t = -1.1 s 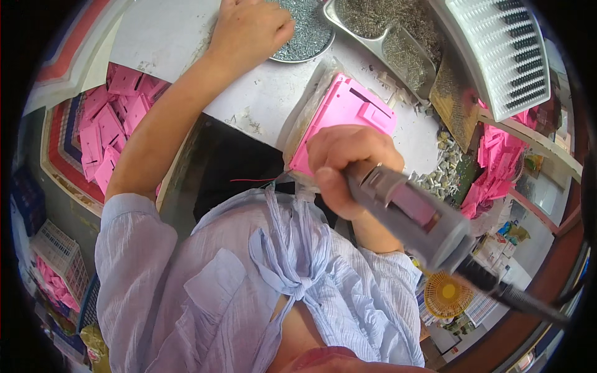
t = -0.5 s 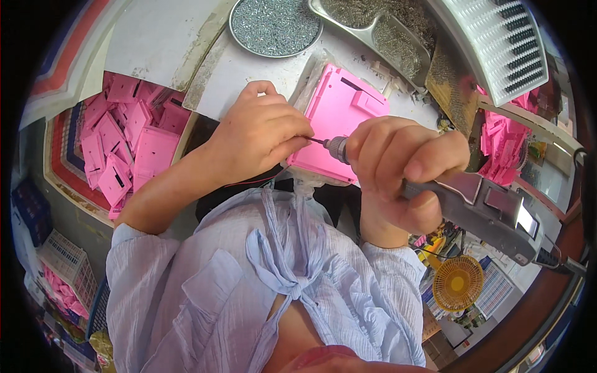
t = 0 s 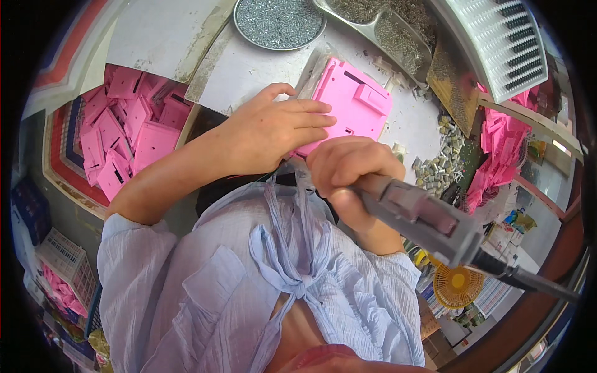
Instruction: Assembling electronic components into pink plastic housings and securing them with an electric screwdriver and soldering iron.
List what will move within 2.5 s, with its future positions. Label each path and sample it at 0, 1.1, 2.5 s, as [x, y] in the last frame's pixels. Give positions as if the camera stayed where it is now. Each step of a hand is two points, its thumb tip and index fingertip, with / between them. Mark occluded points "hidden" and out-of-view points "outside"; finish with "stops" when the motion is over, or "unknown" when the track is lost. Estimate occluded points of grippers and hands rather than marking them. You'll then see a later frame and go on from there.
grey electric screwdriver: [412, 214] [471, 172] [504, 221]
left hand: [295, 145]/[321, 134] [334, 138]/[356, 130] [361, 97]/[375, 76]
right hand: [325, 199]/[341, 179] [434, 140]/[432, 134] [496, 212]/[497, 183]

